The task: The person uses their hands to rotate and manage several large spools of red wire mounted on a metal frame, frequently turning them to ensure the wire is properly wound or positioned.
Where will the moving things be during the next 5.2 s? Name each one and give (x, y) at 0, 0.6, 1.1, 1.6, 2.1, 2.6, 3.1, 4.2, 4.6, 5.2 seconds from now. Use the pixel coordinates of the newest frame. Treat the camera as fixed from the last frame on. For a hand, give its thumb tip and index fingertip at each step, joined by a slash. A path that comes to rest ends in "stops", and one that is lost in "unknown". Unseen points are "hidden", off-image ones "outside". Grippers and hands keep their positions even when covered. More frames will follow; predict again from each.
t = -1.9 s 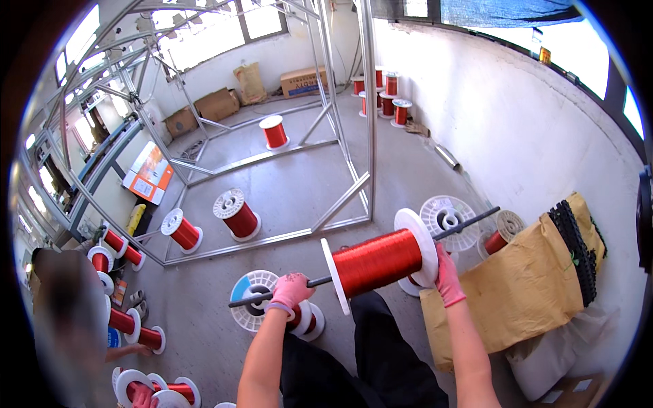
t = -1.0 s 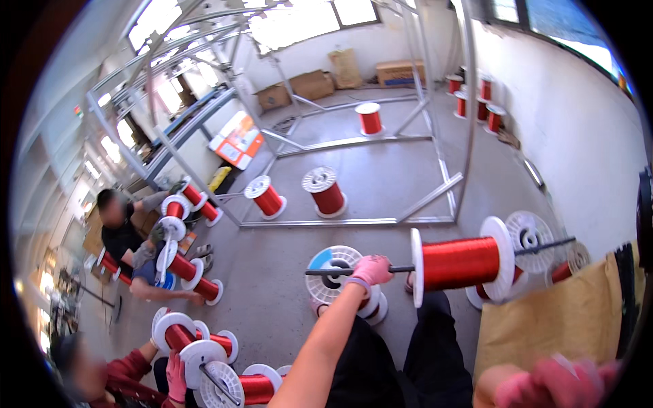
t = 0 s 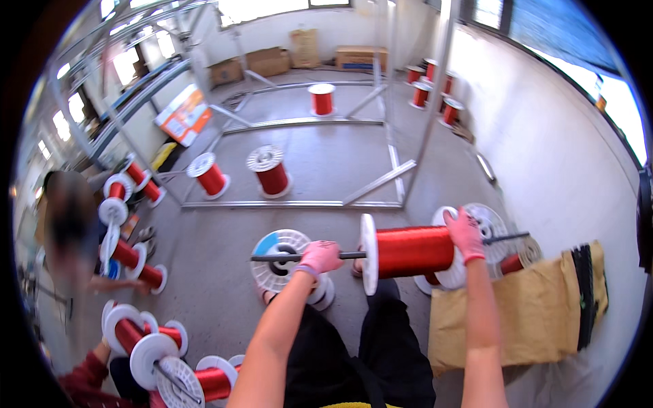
right hand: (449, 214)/(460, 214) (442, 312)/(445, 307) (463, 289)/(462, 287) (447, 215)/(454, 219) (426, 331)/(430, 333) (436, 321)/(436, 325) (449, 211)/(459, 213) (474, 282)/(473, 281) (451, 208)/(466, 206) (420, 342)/(426, 344)

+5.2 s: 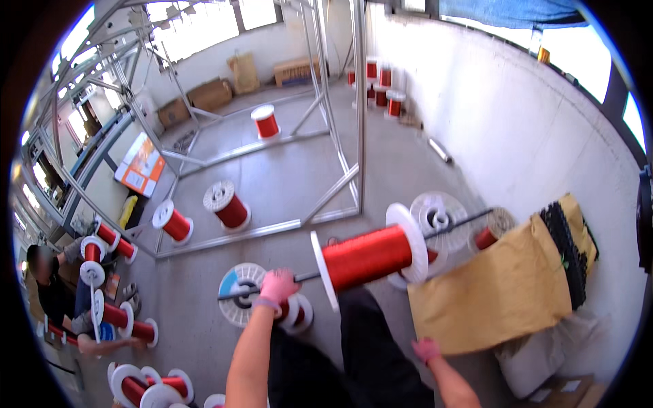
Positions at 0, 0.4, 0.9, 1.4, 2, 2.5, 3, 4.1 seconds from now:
right hand: (412, 340)/(419, 341) (411, 327)/(419, 325) (436, 211)/(438, 207) (420, 326)/(423, 322) (417, 329)/(419, 325) (438, 211)/(444, 205) (419, 307)/(424, 299) (437, 211)/(440, 206)

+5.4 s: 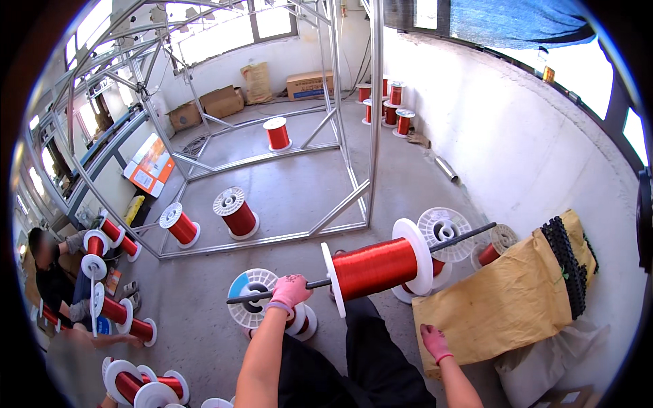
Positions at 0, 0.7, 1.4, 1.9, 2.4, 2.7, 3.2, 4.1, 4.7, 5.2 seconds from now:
right hand: (424, 328)/(424, 330) (402, 225)/(412, 225) (412, 336)/(415, 339) (437, 230)/(441, 223) (420, 332)/(423, 327) (409, 346)/(414, 351) (424, 327)/(427, 327) (405, 224)/(414, 223) (406, 219)/(414, 216) (407, 218)/(415, 216)

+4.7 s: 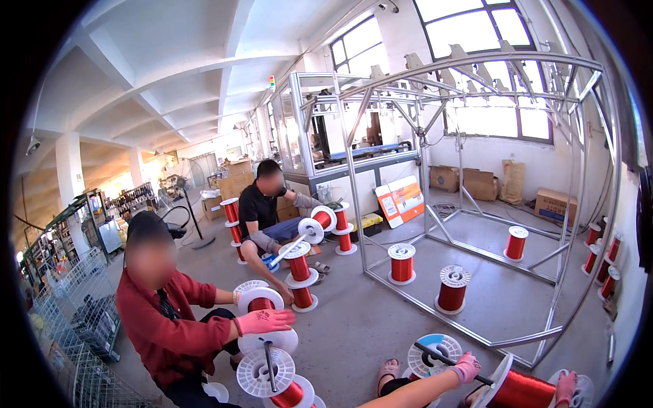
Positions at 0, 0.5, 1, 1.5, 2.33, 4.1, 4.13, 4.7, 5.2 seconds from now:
right hand: (564, 374)/(569, 376) (565, 374)/(570, 377) (567, 375)/(573, 375) (568, 374)/(574, 376) (568, 374)/(574, 374) outside/(556, 400) outside outside (583, 384)/(585, 386)

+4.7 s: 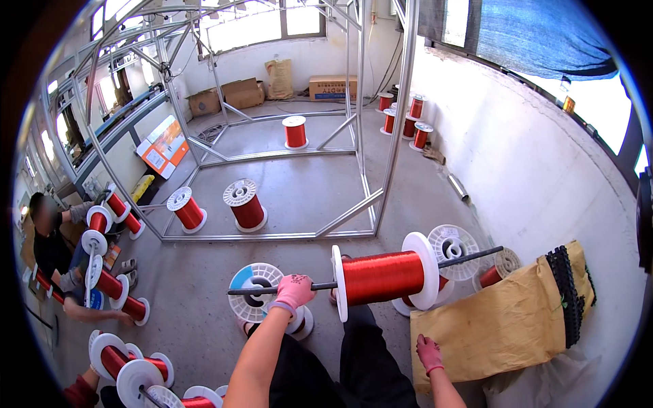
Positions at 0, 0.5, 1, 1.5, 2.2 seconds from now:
right hand: (422, 337)/(421, 345) (451, 238)/(455, 237) (417, 350)/(419, 345) (412, 354)/(414, 356) (428, 224)/(446, 219)

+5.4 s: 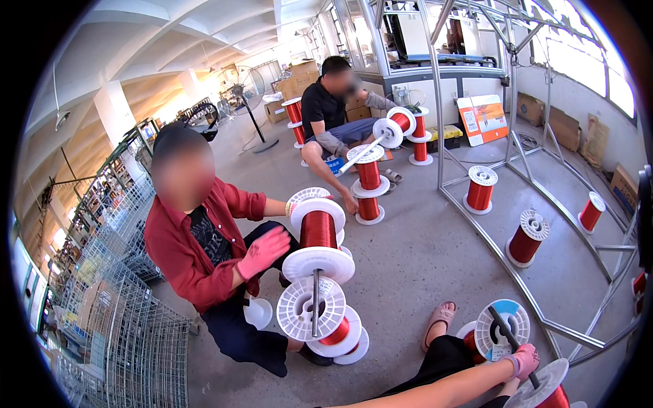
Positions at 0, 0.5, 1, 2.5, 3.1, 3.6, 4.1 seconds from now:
large white spool of red wire: (551, 399) outside (541, 407) (539, 402) (539, 398) (545, 406) (538, 407)
long dark metal rod: (542, 392) (539, 398) (537, 399) (538, 400) (538, 397) (538, 399) (536, 404)
left hand: (523, 373)/(523, 368) (521, 373)/(527, 366) (515, 367)/(513, 358) (515, 368)/(514, 358) (513, 363)/(510, 354) (515, 366)/(512, 357) (514, 370)/(511, 361)

